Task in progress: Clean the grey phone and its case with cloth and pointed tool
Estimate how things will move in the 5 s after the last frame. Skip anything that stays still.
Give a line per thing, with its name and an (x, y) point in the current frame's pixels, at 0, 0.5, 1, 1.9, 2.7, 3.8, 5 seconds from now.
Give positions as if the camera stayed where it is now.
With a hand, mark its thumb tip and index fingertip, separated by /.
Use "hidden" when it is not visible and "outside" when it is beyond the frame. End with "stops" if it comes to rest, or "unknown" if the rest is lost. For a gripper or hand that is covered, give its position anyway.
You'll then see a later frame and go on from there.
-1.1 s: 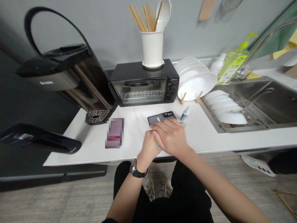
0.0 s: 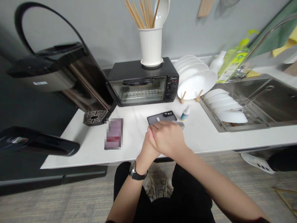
grey phone: (180, 126) hidden hidden (180, 138) (176, 135) (169, 141) (170, 140)
light grey cleaning cloth: hidden hidden hidden (195, 138) (179, 135) (173, 137) (190, 132)
left hand: (161, 137)/(163, 138) (160, 136)/(164, 138) (162, 136)/(164, 139) (170, 142)/(172, 137) (158, 144)/(162, 149) (165, 145)/(167, 142) (162, 144)/(164, 145)
right hand: (149, 129)/(154, 133) (157, 122)/(164, 129) (158, 124)/(165, 132) (210, 124)/(192, 133) (155, 143)/(153, 139) (176, 127)/(174, 133) (169, 141)/(164, 133)

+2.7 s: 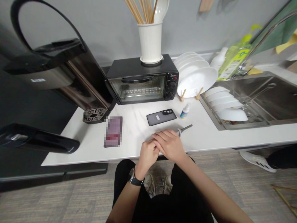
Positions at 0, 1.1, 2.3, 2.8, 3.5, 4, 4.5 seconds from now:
grey phone: (175, 133) (169, 139) (169, 138) (180, 131) (169, 139) (170, 138) (174, 135)
light grey cleaning cloth: (178, 133) (172, 135) (190, 130) (183, 131) hidden hidden hidden
left hand: (157, 142)/(161, 148) (164, 143)/(167, 140) (161, 142)/(163, 143) (160, 141)/(162, 144) (163, 143)/(165, 141) (163, 143)/(165, 142) (156, 143)/(159, 147)
right hand: (154, 141)/(153, 137) (176, 126)/(174, 131) (168, 139)/(163, 131) (158, 137)/(155, 136) (172, 130)/(169, 134) (174, 132)/(171, 131) (151, 144)/(146, 137)

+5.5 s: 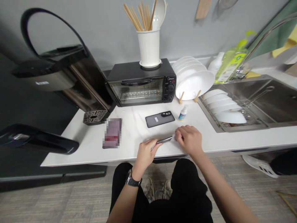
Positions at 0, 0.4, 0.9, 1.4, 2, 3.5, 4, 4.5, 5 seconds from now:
grey phone: (169, 139) (174, 137) (164, 141) (167, 139) (167, 139) (166, 140) (161, 140) (164, 135) (164, 132)
light grey cleaning cloth: (174, 137) (174, 137) (174, 136) (174, 136) hidden (176, 136) (171, 137) (166, 129) (166, 127)
left hand: (162, 144)/(163, 144) (154, 144)/(158, 150) (161, 144)/(164, 143) (161, 144)/(163, 142) (160, 143)/(160, 145) (161, 144)/(164, 142) (161, 143)/(163, 142) (168, 132)/(169, 138) (165, 130)/(165, 136)
right hand: (176, 132)/(176, 136) (152, 145)/(148, 139) (169, 132)/(171, 139) (173, 131)/(173, 132) (173, 134)/(172, 132) (180, 128)/(177, 133) (173, 130)/(164, 136) (168, 125)/(162, 125) (170, 118)/(173, 126)

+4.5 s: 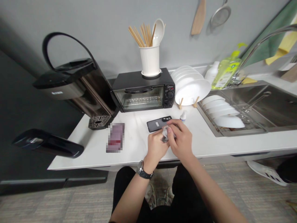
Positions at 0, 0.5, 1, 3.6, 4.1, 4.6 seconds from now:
left hand: (168, 136)/(169, 141) (166, 134)/(165, 140) (166, 133)/(165, 139) stops
right hand: (168, 129)/(163, 129) (169, 123)/(173, 130) (167, 123)/(169, 126) (158, 126)/(158, 123) (160, 122)/(163, 127) (156, 127)/(159, 129)

